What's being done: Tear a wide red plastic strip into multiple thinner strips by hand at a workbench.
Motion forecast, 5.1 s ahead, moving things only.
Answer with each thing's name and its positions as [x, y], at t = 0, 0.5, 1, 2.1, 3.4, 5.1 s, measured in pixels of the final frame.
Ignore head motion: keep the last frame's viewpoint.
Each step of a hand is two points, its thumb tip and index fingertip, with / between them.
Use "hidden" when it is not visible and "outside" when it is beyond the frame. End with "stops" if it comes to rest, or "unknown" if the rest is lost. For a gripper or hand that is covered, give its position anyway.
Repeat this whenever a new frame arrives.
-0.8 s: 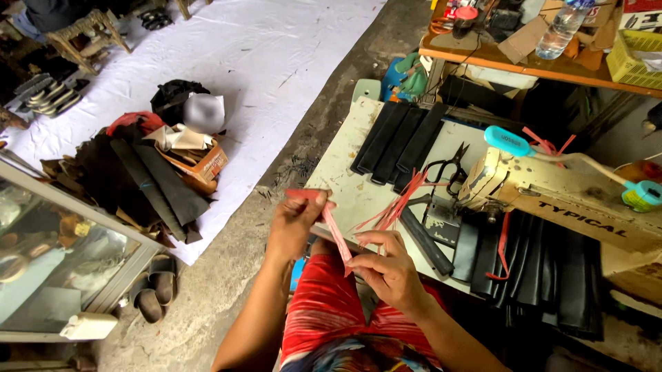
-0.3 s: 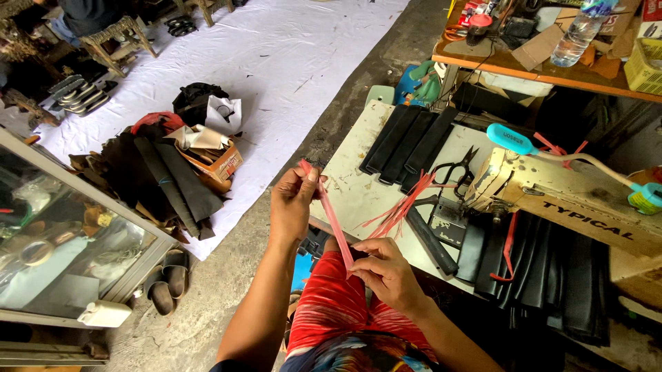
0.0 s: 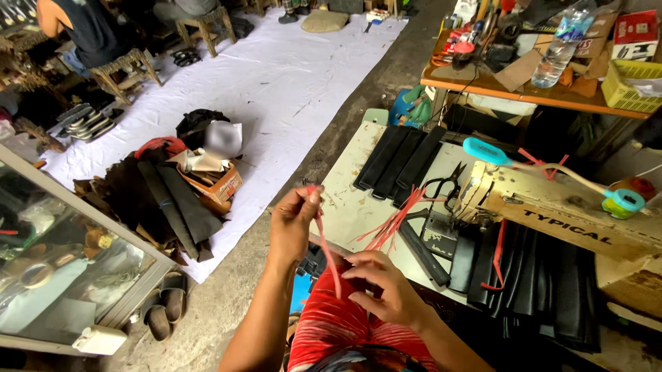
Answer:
wide red plastic strip: [324, 241] [370, 318] [369, 339] [352, 259] [348, 228] hidden
thin red plastic strip: hidden hidden hidden hidden [364, 240] [400, 213]
left hand: [318, 197]/[324, 195] [391, 282]/[402, 265] [390, 300]/[395, 285] [351, 235]/[354, 224] [350, 206]/[351, 204] unknown
right hand: [354, 289]/[345, 277] [393, 281]/[386, 279] [396, 288]/[399, 294] [359, 234]/[356, 232] [358, 211]/[356, 208] [423, 192]/[423, 184]

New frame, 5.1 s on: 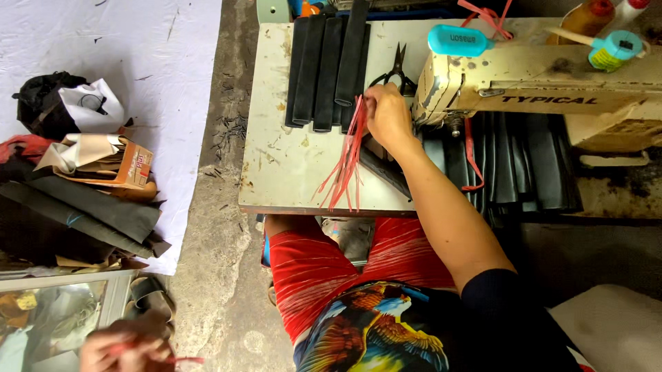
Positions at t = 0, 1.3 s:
right hand: [372, 104]/[369, 95] [312, 188]/[310, 185]

